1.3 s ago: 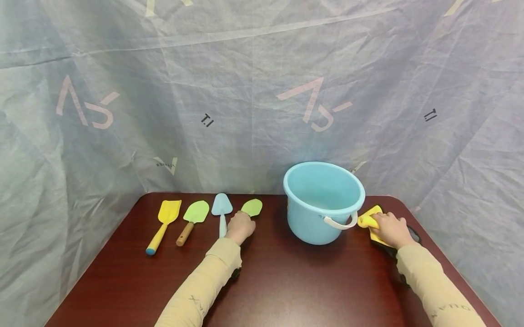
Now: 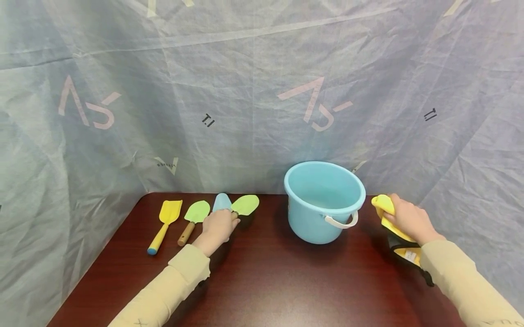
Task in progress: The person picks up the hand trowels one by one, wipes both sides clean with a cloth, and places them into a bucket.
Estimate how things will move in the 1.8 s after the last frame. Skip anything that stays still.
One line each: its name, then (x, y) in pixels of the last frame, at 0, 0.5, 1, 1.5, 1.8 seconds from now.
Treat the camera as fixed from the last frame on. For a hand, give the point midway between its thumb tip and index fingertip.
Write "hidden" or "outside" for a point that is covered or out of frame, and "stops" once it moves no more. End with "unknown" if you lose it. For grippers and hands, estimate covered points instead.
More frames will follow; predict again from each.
light green trowel with wooden handle: (242, 207) (239, 199) (238, 197) (242, 207) (250, 217)
yellow cloth with black trim: (393, 227) (406, 217) (412, 207) (400, 212) (383, 216)
left hand: (236, 223) (228, 218) (222, 215) (222, 224) (228, 233)
right hand: (388, 208) (400, 188) (408, 172) (380, 179) (366, 191)

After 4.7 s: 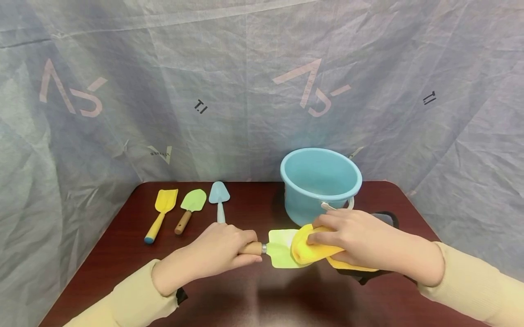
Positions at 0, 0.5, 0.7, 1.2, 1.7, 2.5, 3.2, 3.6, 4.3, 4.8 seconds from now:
light green trowel with wooden handle: (277, 249) (271, 245) (268, 243) (261, 234) (268, 233) (276, 234) (276, 236) (277, 237) (273, 239) (267, 237)
yellow cloth with black trim: (330, 250) (340, 249) (342, 248) (340, 232) (329, 225) (318, 232) (310, 238) (312, 239) (322, 242) (327, 240)
left hand: (252, 258) (244, 253) (240, 251) (237, 242) (244, 240) (257, 242) (261, 245) (259, 245) (251, 244) (245, 244)
right hand: (322, 245) (333, 242) (334, 240) (332, 225) (322, 216) (305, 226) (301, 235) (304, 236) (314, 238) (323, 235)

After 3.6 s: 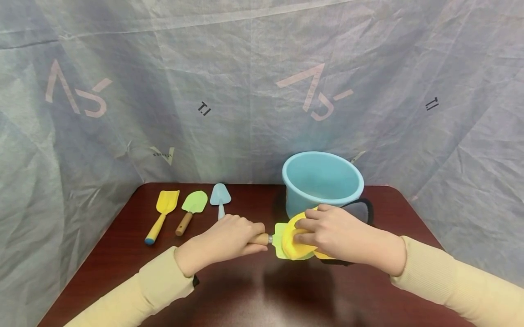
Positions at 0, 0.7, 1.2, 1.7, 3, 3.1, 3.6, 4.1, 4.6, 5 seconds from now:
light green trowel with wooden handle: (278, 240) (274, 242) (269, 240) (262, 240) (267, 239) (269, 239) (277, 243) stops
yellow cloth with black trim: (314, 243) (324, 245) (329, 243) (333, 246) (318, 223) (316, 223) (306, 231) (307, 237) (308, 240) (316, 241)
left hand: (261, 247) (253, 247) (246, 247) (240, 247) (242, 245) (245, 245) (259, 246) stops
right hand: (306, 239) (316, 242) (325, 239) (328, 240) (311, 215) (308, 215) (297, 222) (299, 233) (303, 237) (309, 239)

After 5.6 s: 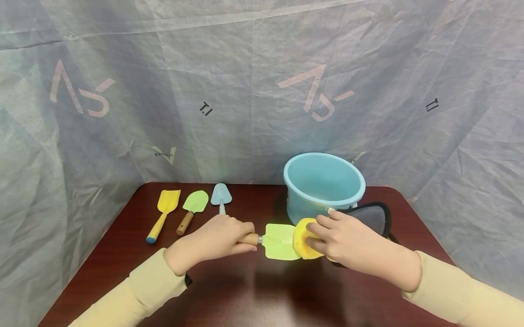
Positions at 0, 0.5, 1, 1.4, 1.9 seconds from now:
light green trowel with wooden handle: (273, 242) (267, 240) (259, 235) (257, 225) (263, 208)
yellow cloth with black trim: (324, 242) (332, 242) (338, 249) (336, 259) (330, 257)
left hand: (251, 246) (244, 245) (235, 242) (232, 234) (240, 220)
right hand: (319, 239) (325, 240) (330, 246) (326, 254) (320, 233)

